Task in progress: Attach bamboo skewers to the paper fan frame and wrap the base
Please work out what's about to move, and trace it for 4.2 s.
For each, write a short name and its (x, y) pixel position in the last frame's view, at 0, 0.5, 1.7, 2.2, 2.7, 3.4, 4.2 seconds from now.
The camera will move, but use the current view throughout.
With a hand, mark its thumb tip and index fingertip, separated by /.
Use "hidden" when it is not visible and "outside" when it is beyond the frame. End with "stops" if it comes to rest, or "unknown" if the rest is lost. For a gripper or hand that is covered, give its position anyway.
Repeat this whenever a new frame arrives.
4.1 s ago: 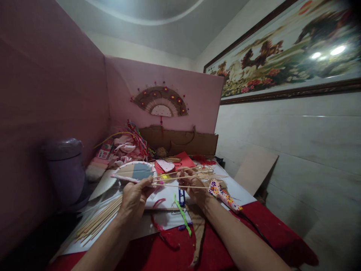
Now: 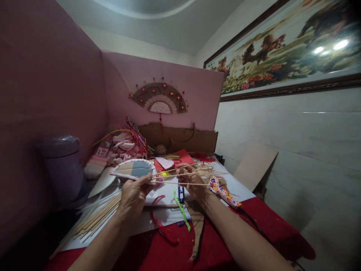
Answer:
bamboo skewer: (178, 168) (176, 167) (173, 155) (175, 157) (176, 158) (180, 161) (177, 153)
left hand: (153, 175)/(150, 175) (150, 174)/(149, 172) (142, 171)/(142, 171) (144, 171)/(143, 171) (145, 172)/(144, 173) (153, 173)/(151, 177) (152, 174)/(153, 173)
right hand: (178, 171)/(179, 168) (177, 173)/(176, 168) (162, 194)/(163, 200) unknown

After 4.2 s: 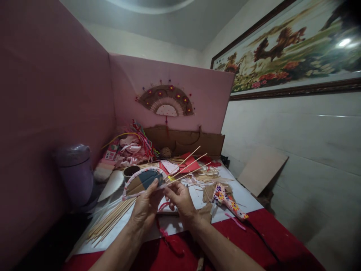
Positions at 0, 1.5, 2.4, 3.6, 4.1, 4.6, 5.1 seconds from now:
semicircular cardboard fan frame: (144, 181) (143, 179) (153, 180) (159, 184) stops
floral hot glue gun: (227, 200) (224, 191) (226, 180) (197, 185) (197, 189) (197, 190) (199, 186)
bamboo skewer: (184, 161) (183, 161) (191, 176) hidden hidden hidden hidden
left hand: (158, 182)/(160, 182) (150, 177)/(152, 174) (159, 179)/(163, 181) (167, 182)/(169, 188) (167, 183)/(167, 186) stops
right hand: (165, 188)/(167, 188) (226, 195)/(224, 192) (220, 187)/(225, 201) (193, 194)/(205, 205) (194, 200)/(211, 210) (198, 205)/(208, 212) (195, 195)/(207, 205)

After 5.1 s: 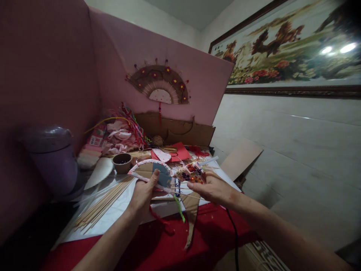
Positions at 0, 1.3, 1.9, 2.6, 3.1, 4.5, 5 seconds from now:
semicircular cardboard fan frame: (153, 173) (152, 173) (152, 173) (152, 173) (149, 174) (116, 156) (108, 154)
floral hot glue gun: (192, 175) (191, 174) (189, 177) (190, 174) (219, 160) (213, 188) (213, 188)
bamboo skewer: hidden hidden hidden hidden hidden (175, 143) (167, 136)
left hand: (161, 171)/(162, 174) (160, 171)/(162, 175) (161, 171)/(161, 173) (162, 171)/(161, 172) (154, 169)/(156, 172) (117, 152)/(125, 150) (104, 150)/(114, 145)
right hand: (188, 184)/(199, 192) (189, 183)/(200, 190) (189, 192)/(196, 199) (187, 183)/(198, 193) (213, 165)/(212, 172) unknown

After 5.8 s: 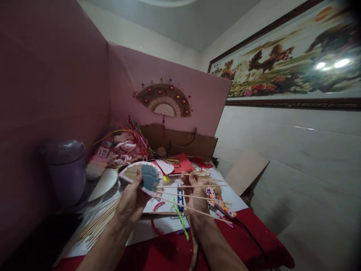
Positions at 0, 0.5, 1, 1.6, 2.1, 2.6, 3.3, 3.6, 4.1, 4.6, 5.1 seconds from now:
semicircular cardboard fan frame: (143, 177) (144, 180) (140, 181) (138, 180) (138, 181) (137, 181) (131, 179) (128, 174) (137, 176) stops
bamboo skewer: (193, 186) (190, 193) (186, 188) (183, 188) (183, 188) (182, 188) (180, 184) (178, 181) (166, 188) (164, 189) (163, 189)
bamboo skewer: (185, 175) (192, 180) (190, 183) (189, 183) (189, 183) (187, 183) (180, 178) (178, 175) (167, 182) (166, 183) (164, 183)
left hand: (144, 173)/(148, 171) (152, 179)/(151, 174) (148, 180)/(147, 176) (153, 183)/(150, 179) (153, 184)/(151, 180) (155, 184)/(152, 181) (149, 183)/(143, 181) (145, 179)/(139, 177) (155, 183)/(148, 182) (145, 176)/(148, 174) (144, 177)/(147, 176)
right hand: (188, 175)/(190, 174) (183, 181)/(188, 181) (178, 184)/(179, 182) (177, 184)/(178, 183) (178, 183)/(180, 183) (177, 184)/(180, 183) (176, 183)/(177, 182) (196, 174)/(189, 178) (173, 191)/(169, 187) (173, 186)/(168, 187) (169, 187)/(167, 188)

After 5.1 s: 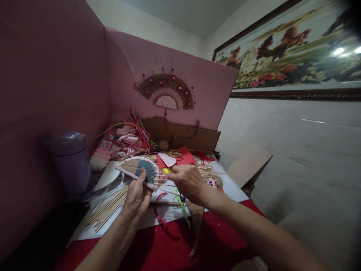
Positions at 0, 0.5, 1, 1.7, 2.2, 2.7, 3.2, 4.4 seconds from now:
bamboo skewer: (165, 181) (161, 178) stops
left hand: (146, 168)/(149, 168) (144, 169)/(148, 166) (143, 168)/(145, 161) (143, 168)/(147, 163) (143, 169)/(146, 164) (143, 169)/(146, 164) (143, 169)/(146, 164) (153, 176)/(150, 175)
right hand: (171, 178)/(169, 180) (169, 177)/(168, 179) (167, 173)/(165, 175) (166, 170)/(162, 171) (167, 171)/(162, 173) (165, 172)/(164, 174) stops

